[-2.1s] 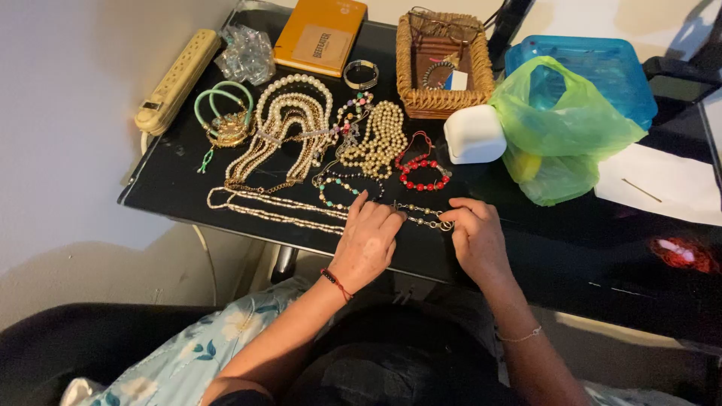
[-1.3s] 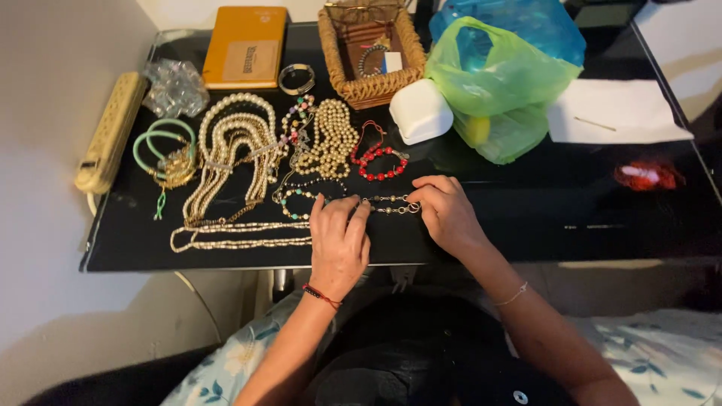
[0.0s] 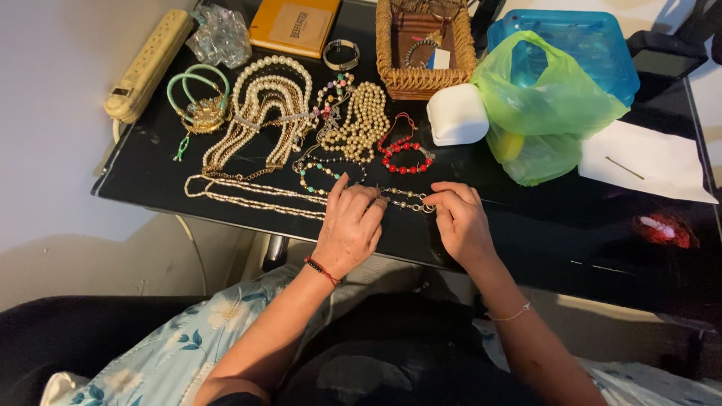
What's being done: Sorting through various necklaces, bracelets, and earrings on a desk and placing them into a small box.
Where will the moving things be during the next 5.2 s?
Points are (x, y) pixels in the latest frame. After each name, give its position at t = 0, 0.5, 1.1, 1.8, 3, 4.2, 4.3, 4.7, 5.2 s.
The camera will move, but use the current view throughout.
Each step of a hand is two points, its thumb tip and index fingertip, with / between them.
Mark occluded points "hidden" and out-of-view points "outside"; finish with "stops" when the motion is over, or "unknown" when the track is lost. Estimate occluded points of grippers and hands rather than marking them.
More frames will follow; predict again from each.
small white hinged box: (458, 115) (450, 114) (460, 165) (488, 178) (488, 184) (510, 189) (505, 189) (523, 165) (470, 140)
bunch of small earrings and charms: hidden hidden hidden (469, 195) (471, 209) (478, 200) (474, 200) (487, 177) hidden
left hand: (376, 219)/(384, 199) (375, 221)/(383, 204) (378, 210)/(389, 198) (446, 222)/(468, 201) (451, 250)/(464, 234) (443, 216)/(434, 163) (441, 214)/(434, 160) (481, 167)/(479, 141) (485, 158)/(485, 145)
right hand: (442, 208)/(429, 201) (437, 144)/(456, 108) (456, 195)/(470, 149) (527, 170)/(529, 151) (535, 158)/(535, 150) (547, 194)/(546, 177) (544, 194)/(544, 177) (540, 180)/(551, 169) (464, 163)/(506, 135)

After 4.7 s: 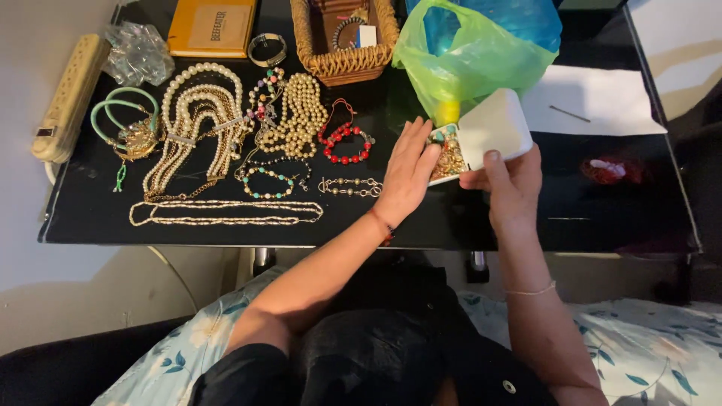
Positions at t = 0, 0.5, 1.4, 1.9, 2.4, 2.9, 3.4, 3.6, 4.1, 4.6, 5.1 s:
small white hinged box: (479, 138) (418, 123) (387, 121) (390, 124) (392, 120) (430, 101) (471, 118) (500, 129) (518, 172) (532, 169) (533, 168)
bunch of small earrings and charms: (448, 156) hidden hidden hidden hidden (416, 154) stops
left hand: (433, 149)/(427, 122) (441, 137)/(440, 122) (408, 122)/(407, 118) (417, 127)/(408, 113) (406, 121)/(401, 108) (424, 285)/(463, 261) (431, 261)/(448, 204) (430, 261)/(447, 204) (431, 257)/(447, 203) (429, 213)/(433, 189) (419, 110)/(424, 94)
right hand: (493, 152)/(504, 138) (414, 149)/(449, 114) (393, 152)/(411, 98) (393, 150)/(412, 99) (392, 142)/(417, 93) (430, 126)/(454, 91) (492, 129)/(495, 110) (536, 131)/(500, 109) (540, 164)/(533, 147) (551, 166)/(573, 147) (554, 186)/(579, 163)

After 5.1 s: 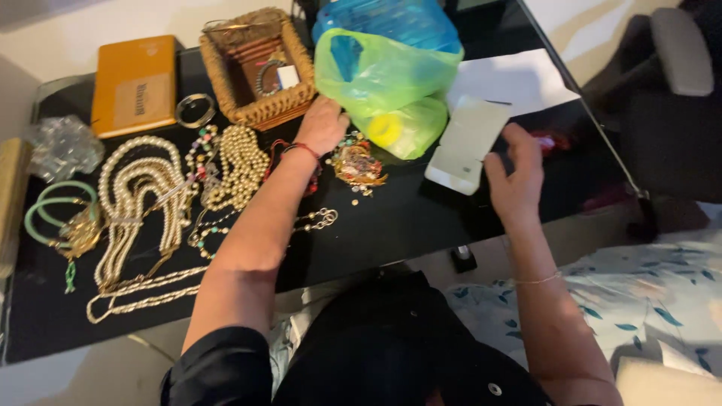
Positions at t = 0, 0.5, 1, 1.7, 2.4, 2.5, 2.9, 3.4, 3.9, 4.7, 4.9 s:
small white hinged box: (466, 145) (471, 135) (471, 132) (468, 120) stops
bunch of small earrings and charms: (358, 164) (366, 160) (369, 166) (363, 166) (344, 170) hidden hidden hidden hidden (363, 148) (371, 156)
left hand: (347, 115)/(348, 97) (347, 145)/(356, 130) (358, 138)/(365, 128) (298, 118)/(310, 111) (282, 206)/(284, 199) (290, 225)/(293, 215) (288, 251)/(292, 233) (288, 245)/(291, 228) (306, 234)/(297, 211) (271, 204)/(271, 188) (238, 123)/(242, 118)
right hand: (490, 157)/(506, 129) (478, 177)/(492, 149) (460, 181)/(465, 161) (411, 192)/(406, 171) (350, 180)/(336, 163) (330, 185)/(315, 167) (306, 161)/(281, 150) (323, 170)/(309, 161) (333, 187)/(320, 169) (340, 185)/(327, 167) (342, 189)/(328, 167)

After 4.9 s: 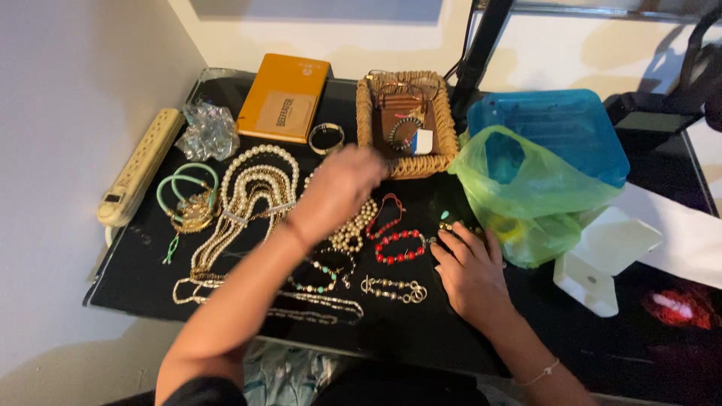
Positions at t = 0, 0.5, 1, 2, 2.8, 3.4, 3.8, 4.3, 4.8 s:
gray beaded bracelet: (405, 134) (410, 136) (398, 117) (431, 282) (421, 287) (396, 325) (392, 294) (383, 298) (388, 298)
silver chain bracelet: (394, 290) (394, 290) (394, 290) (394, 290) (394, 290) (394, 290) (391, 271) (379, 274) (379, 274)
red beaded bracelet: (399, 246) (399, 246) (399, 246) (399, 246) (399, 246) (399, 246) (399, 246) (399, 246) (386, 251)
left hand: (372, 179)/(379, 176) (392, 146)/(395, 144) (385, 99)/(382, 98) (416, 263)/(428, 257) (393, 279)/(402, 277) (380, 313)/(378, 306) (366, 281)/(369, 264) (353, 313)/(360, 310) (367, 263)/(378, 246)
right hand: (437, 271)/(434, 246) (442, 272)/(438, 253) (444, 269)/(440, 252) (447, 285)/(440, 265) (440, 301)/(440, 289) (416, 329)/(417, 319) (411, 296)/(414, 285) (410, 317)/(404, 309) (392, 290)/(389, 260)

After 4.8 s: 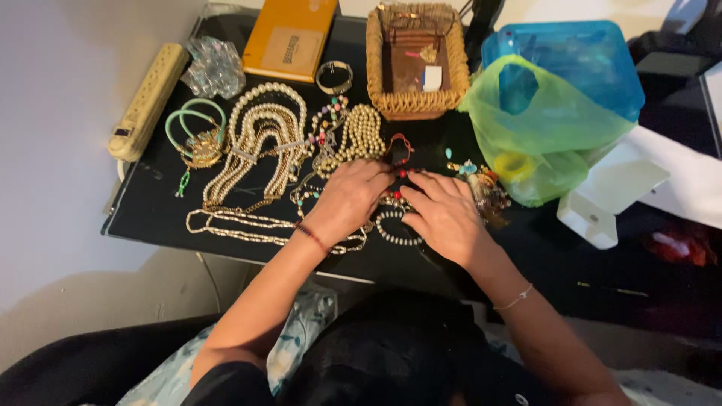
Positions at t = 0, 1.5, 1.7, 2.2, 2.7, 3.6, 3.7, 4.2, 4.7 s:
small white and blue block: (431, 78) (402, 36) (410, 60) (407, 77) (404, 94) stops
left hand: (382, 194)/(394, 178) (387, 54)/(398, 33) (392, 74)/(403, 51) (406, 93)/(404, 87) (405, 96)/(423, 85) (393, 93)/(397, 94) (390, 100)/(392, 102) (414, 85)/(419, 84) (410, 82)/(416, 78)
right hand: (406, 220)/(404, 190) (429, 224)/(417, 208) (429, 223)/(418, 209) (426, 225)/(416, 212) (425, 224)/(416, 213) (427, 228)/(416, 214) (427, 226)/(416, 214) (426, 225)/(415, 212) (428, 222)/(417, 208)

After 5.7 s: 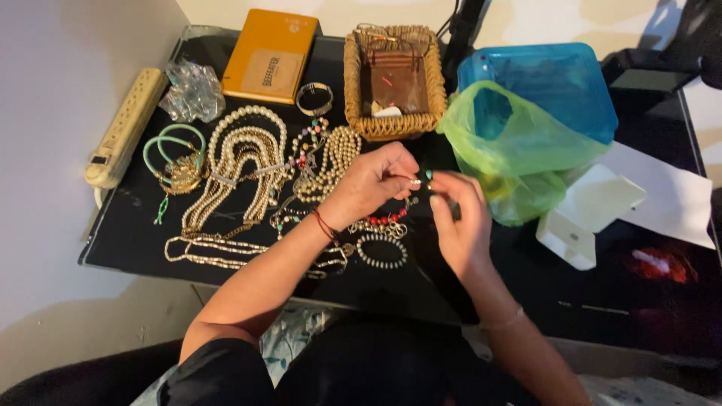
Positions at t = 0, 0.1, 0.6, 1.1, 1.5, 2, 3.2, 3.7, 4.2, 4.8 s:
small white and blue block: (388, 112) (388, 112) (388, 112) (388, 112) (388, 112) (388, 112) (369, 47) (389, 115) (386, 121) (386, 121)
small shiny earring: (415, 183) (418, 192) (407, 215) (407, 228) (409, 220) stops
left hand: (413, 183)/(412, 174) (413, 192)/(414, 185) (372, 200)/(374, 195) (352, 199)/(350, 194) (333, 139)/(320, 140) (381, 118)/(387, 103) (355, 68)/(372, 38) (378, 123)/(396, 112) (384, 115)/(388, 114) (375, 117)/(388, 114)
right hand: (436, 197)/(437, 178) (429, 193)/(427, 182) (417, 209)/(413, 206) (419, 226)/(411, 218) (413, 229)/(422, 226) (425, 236)/(421, 226) (426, 236)/(423, 225) (426, 239)/(421, 227) (425, 238)/(422, 228) (427, 231)/(423, 223)

